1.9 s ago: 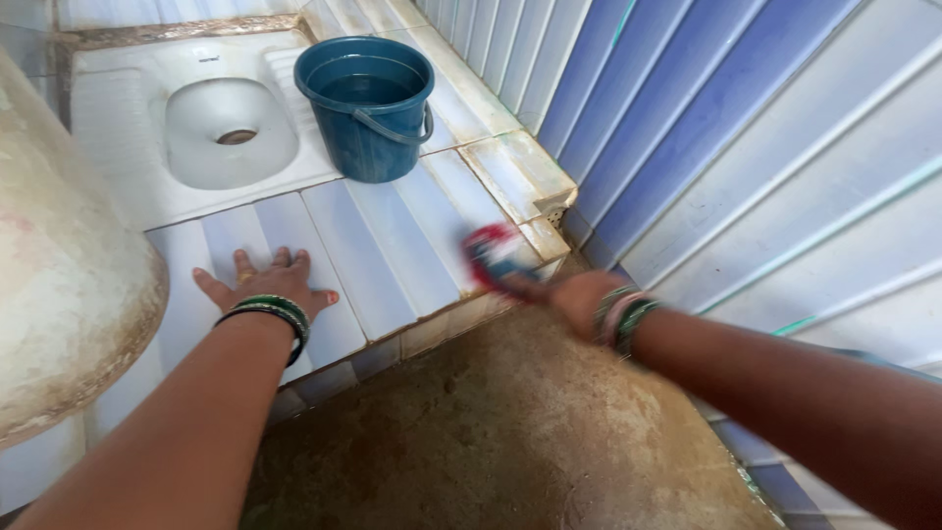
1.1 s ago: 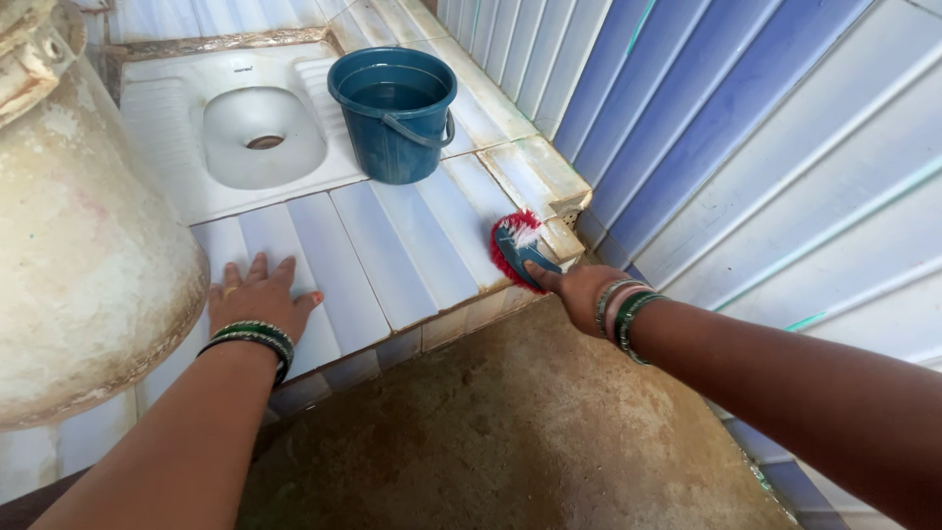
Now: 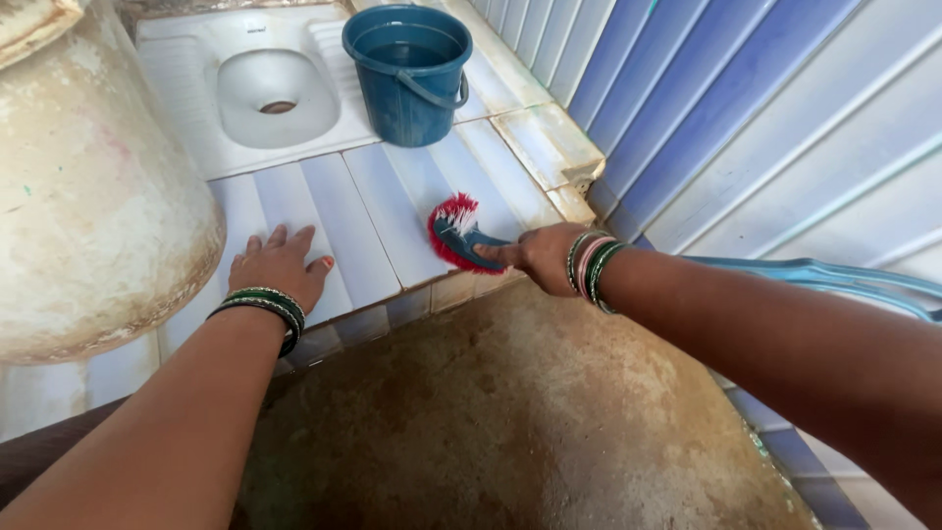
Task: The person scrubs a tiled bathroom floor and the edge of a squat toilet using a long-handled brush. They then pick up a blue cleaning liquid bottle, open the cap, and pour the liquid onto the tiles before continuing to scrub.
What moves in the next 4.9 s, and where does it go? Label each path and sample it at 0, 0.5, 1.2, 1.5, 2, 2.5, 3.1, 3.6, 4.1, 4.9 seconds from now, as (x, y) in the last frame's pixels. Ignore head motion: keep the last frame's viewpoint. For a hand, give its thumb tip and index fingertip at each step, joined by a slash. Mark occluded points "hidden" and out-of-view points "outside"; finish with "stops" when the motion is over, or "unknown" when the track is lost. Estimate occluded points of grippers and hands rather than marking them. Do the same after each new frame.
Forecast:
long-handled blue scrub brush with red and white bristles: (471, 246) (401, 265) (512, 219) (427, 264) (464, 261) (537, 232) (553, 229) (513, 240) (426, 268) (469, 249)
left hand: (325, 260)/(305, 226) (301, 252)/(291, 216) (317, 256)/(297, 221) (321, 260)/(297, 224) (336, 271)/(306, 241) (330, 271)/(294, 242) (333, 271)/(299, 243) stops
right hand: (518, 272)/(455, 253) (471, 253)/(407, 256) (559, 266)/(527, 225) (489, 306)/(448, 264) (509, 297)/(481, 255) (565, 279)/(551, 251) (585, 282)/(564, 234) (551, 282)/(527, 239) (467, 303)/(458, 274) (506, 285)/(492, 252)

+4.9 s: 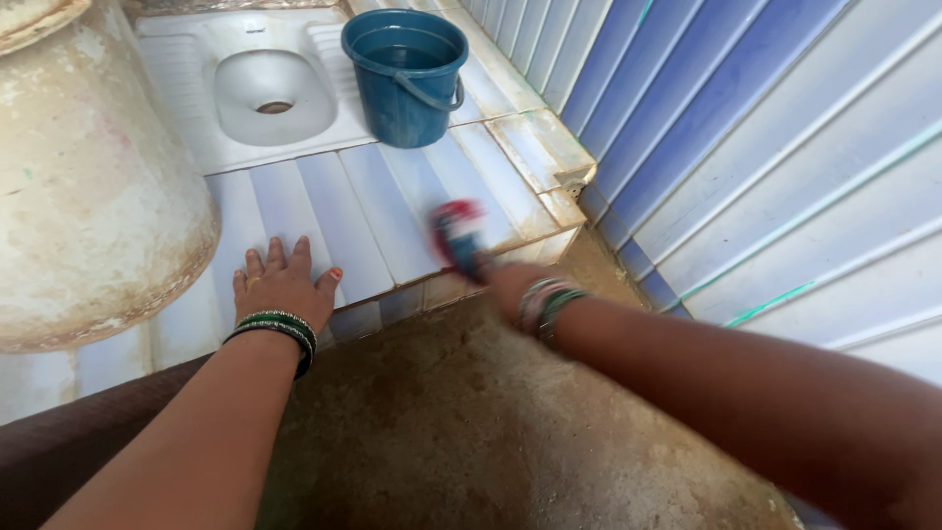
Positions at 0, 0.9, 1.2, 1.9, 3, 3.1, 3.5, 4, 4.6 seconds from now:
long-handled blue scrub brush with red and white bristles: (465, 250) (558, 229) (425, 264) (503, 234) (496, 231) (559, 220) (406, 267) (539, 221) (566, 213)
left hand: (333, 268)/(300, 237) (317, 280)/(290, 243) (321, 277)/(290, 240) (331, 270)/(303, 237) (329, 269)/(308, 242) (330, 274)/(308, 245) (329, 272)/(305, 243) (340, 278)/(311, 245) (337, 280)/(309, 245)
right hand: (501, 286)/(487, 254) (598, 280)/(572, 240) (454, 283)/(456, 287) (536, 275)/(520, 240) (536, 283)/(515, 257) (586, 264)/(567, 234) (455, 305)/(437, 276) (566, 260)/(555, 233) (598, 255)/(575, 228)

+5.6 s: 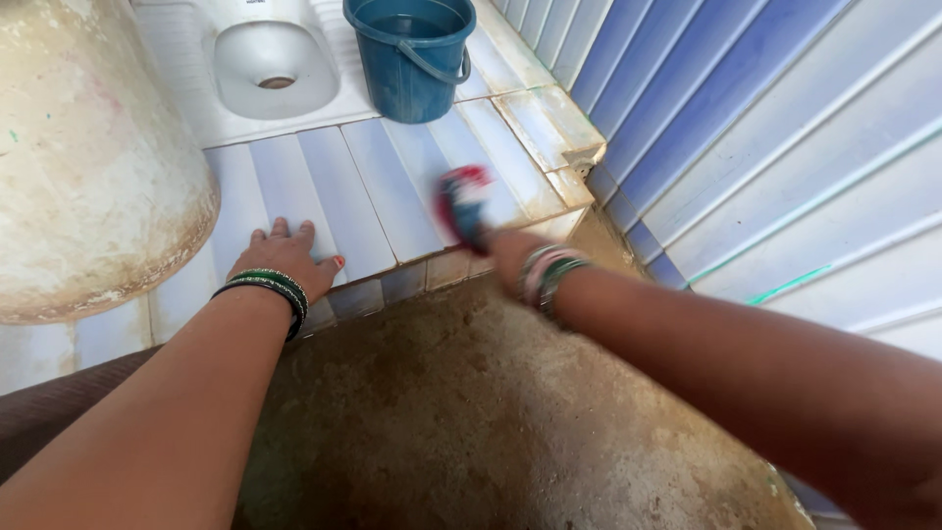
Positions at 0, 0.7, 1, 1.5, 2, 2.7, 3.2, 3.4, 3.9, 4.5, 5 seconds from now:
long-handled blue scrub brush with red and white bristles: (468, 216) (490, 220) (468, 222) (403, 241) (520, 194) (574, 196) (542, 187) (560, 179) (507, 188) (468, 213) (413, 233)
right hand: (506, 265)/(487, 239) (521, 265)/(514, 254) (516, 259)/(506, 251) (448, 272)/(429, 245) (548, 232)/(541, 218) (584, 232)/(580, 221) (560, 216)/(556, 209) (575, 213)/(576, 202) (513, 221)/(515, 216) (520, 251)/(502, 233) (455, 268)/(447, 249)

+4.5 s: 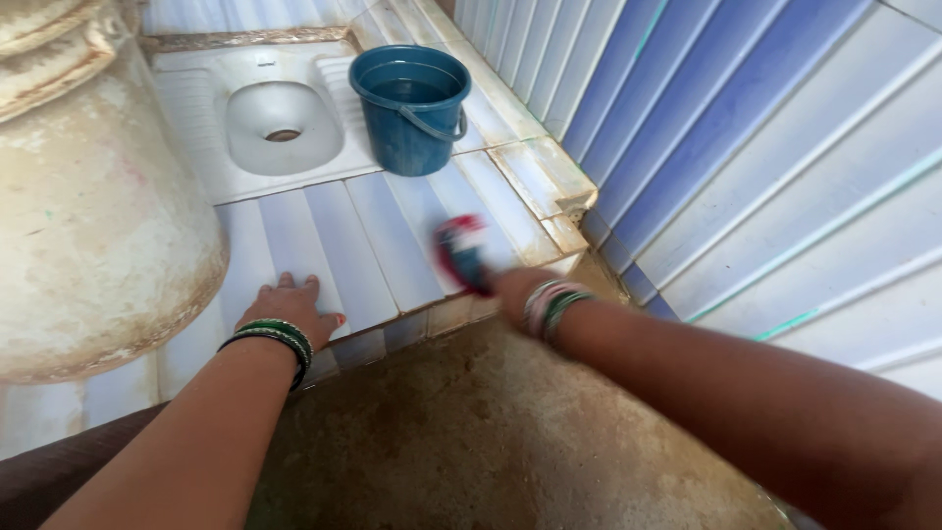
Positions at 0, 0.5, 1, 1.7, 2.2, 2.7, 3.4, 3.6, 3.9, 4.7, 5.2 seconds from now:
long-handled blue scrub brush with red and white bristles: (467, 262) (413, 282) (503, 254) (353, 326) (405, 335) (388, 345) (426, 348) (345, 376) (381, 361) (399, 337) (364, 364)
left hand: (340, 317)/(311, 276) (340, 320)/(310, 276) (338, 325)/(308, 280) (284, 298)/(280, 271) (243, 306)/(246, 279) (289, 309)/(285, 281) (291, 343)/(271, 295) (291, 335)/(263, 289) (286, 332)/(254, 288) (281, 330)/(250, 285) (253, 326)/(217, 298)
right hand: (517, 298)/(500, 280) (455, 316)/(446, 297) (531, 295)/(530, 290) (413, 329)/(371, 315) (467, 348)/(414, 333) (443, 353)/(390, 332) (485, 363)/(434, 348) (397, 390)/(353, 376) (439, 370)/(389, 358) (461, 346)/(407, 336) (412, 373)/(391, 345)

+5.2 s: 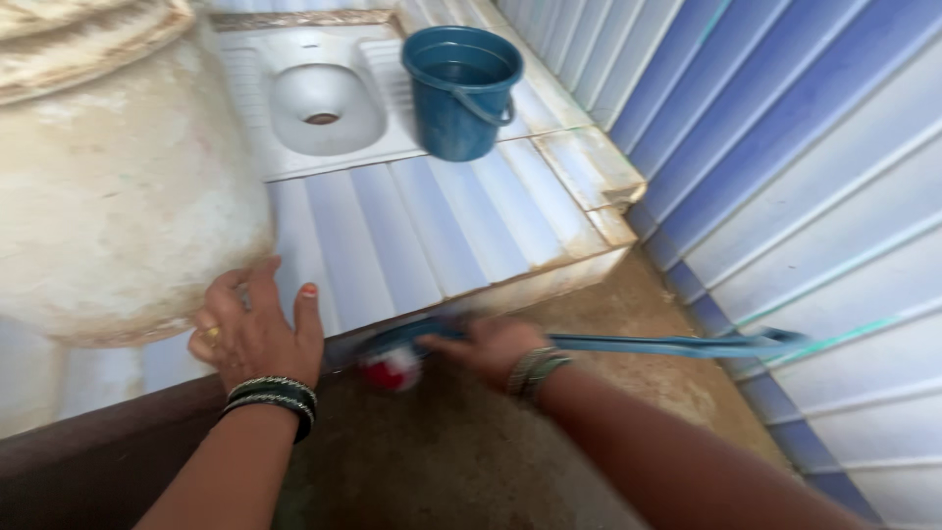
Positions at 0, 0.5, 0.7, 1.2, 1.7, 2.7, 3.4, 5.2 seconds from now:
long-handled blue scrub brush with red and white bristles: (408, 339) (354, 351) (437, 318) (536, 315) (654, 277) (547, 310) (585, 297) (600, 298)
left hand: (306, 292)/(273, 261) (299, 287)/(266, 262) (298, 284)/(268, 259) (341, 286)/(317, 258) (403, 277)/(385, 247) (430, 257)/(415, 226) (453, 220)/(440, 182) (447, 238)/(424, 199)
right hand: (454, 352)/(435, 322) (422, 371)/(374, 348) (507, 342)/(451, 314) (573, 340)/(547, 317) (631, 297)/(638, 285) (522, 316)/(531, 314) (542, 311)/(546, 306) (551, 308)/(551, 307)

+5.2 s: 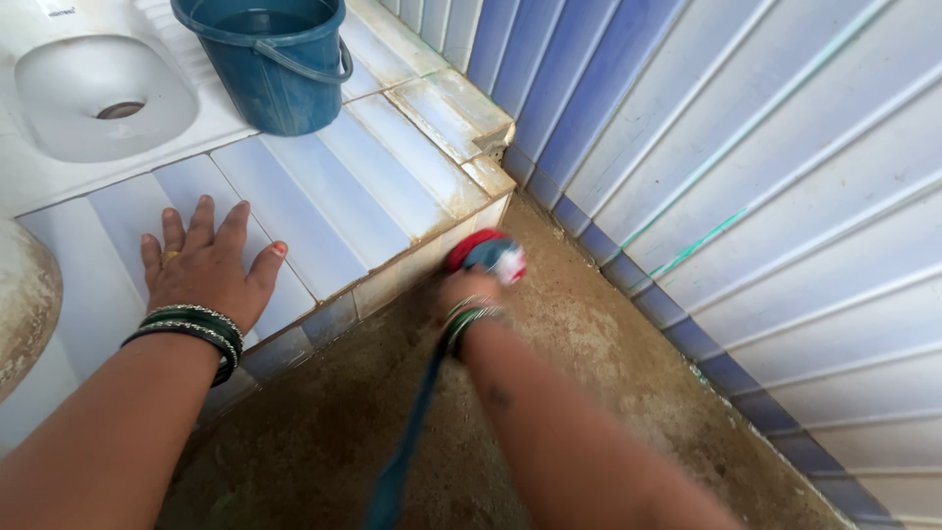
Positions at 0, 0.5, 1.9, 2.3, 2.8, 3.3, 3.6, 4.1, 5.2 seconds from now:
long-handled blue scrub brush with red and white bristles: (484, 258) (507, 241) (448, 275) (513, 234) (484, 242) (464, 259) (498, 243) (489, 251) (443, 272)
left hand: (279, 246)/(240, 205) (287, 259)/(249, 217) (313, 283)/(276, 230) (312, 284)/(273, 230) (314, 291)/(276, 237) (313, 293)/(275, 238) (313, 293)/(275, 239) (311, 289)/(275, 236) (316, 297)/(279, 243)
right hand: (439, 281)/(440, 279) (475, 254)/(481, 256) (409, 299)/(428, 282) (467, 254)/(466, 250) (463, 252)/(463, 245) (438, 268)/(451, 258) (470, 250)/(471, 246) (449, 255)/(456, 252) (410, 293)/(420, 278)

